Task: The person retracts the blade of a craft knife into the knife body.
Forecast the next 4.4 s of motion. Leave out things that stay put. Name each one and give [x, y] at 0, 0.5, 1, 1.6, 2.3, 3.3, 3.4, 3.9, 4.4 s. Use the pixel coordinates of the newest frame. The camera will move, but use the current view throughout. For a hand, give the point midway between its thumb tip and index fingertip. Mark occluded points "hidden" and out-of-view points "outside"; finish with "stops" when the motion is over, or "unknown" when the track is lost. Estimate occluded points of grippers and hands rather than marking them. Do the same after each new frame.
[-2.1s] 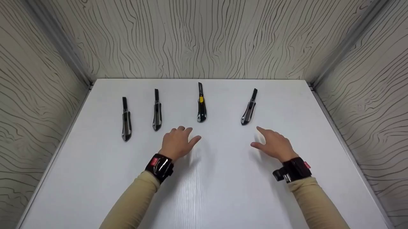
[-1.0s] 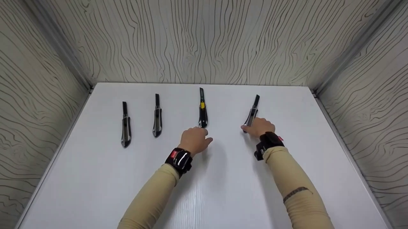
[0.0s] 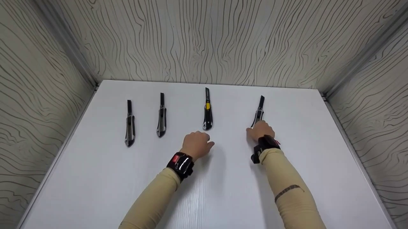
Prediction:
silver and black craft knife: [259, 115] [258, 115] [251, 117] [230, 122] [223, 127] [229, 136] stops
left hand: [216, 147] [215, 147] [221, 146] [231, 142] [230, 148] [232, 157] [232, 158] [233, 161] [234, 168]
right hand: [257, 136] [260, 137] [256, 140] [239, 147] [231, 152] [232, 138] stops

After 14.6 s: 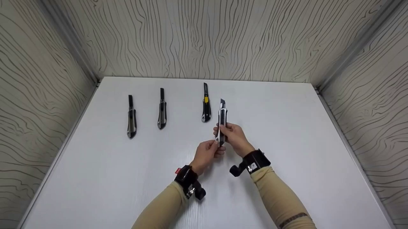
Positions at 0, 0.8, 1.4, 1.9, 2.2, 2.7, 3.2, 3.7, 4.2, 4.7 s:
silver and black craft knife: [222, 123] [222, 123] [221, 123] [221, 124] [221, 124] [221, 124] [220, 126] [222, 129] [229, 131] [244, 128]
left hand: [225, 149] [225, 149] [225, 149] [225, 149] [225, 149] [225, 148] [224, 149] [226, 154] [230, 156] [235, 154]
right hand: [224, 132] [223, 133] [223, 132] [223, 134] [222, 135] [223, 134] [222, 136] [224, 139] [232, 140] [248, 138]

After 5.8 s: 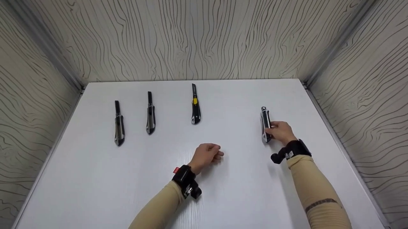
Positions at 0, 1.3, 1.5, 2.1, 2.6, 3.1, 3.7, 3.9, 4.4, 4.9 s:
left hand: [225, 153] [222, 153] [220, 153] [209, 148] [196, 138] [195, 128] [201, 125] stops
right hand: [271, 132] [278, 135] [280, 133] [246, 129] [217, 135] [211, 137] [212, 136] [213, 136] stops

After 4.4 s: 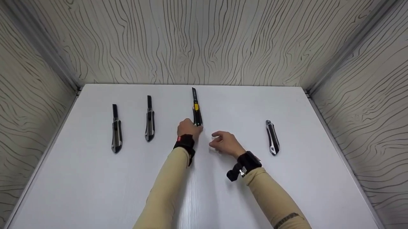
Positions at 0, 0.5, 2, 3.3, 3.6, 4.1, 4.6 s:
black craft knife with yellow slider: [196, 109] [198, 110] [209, 122] [216, 133] stops
left hand: [203, 132] [203, 131] [215, 153] [222, 165] stops
right hand: [215, 146] [217, 147] [223, 135] [218, 134] stops

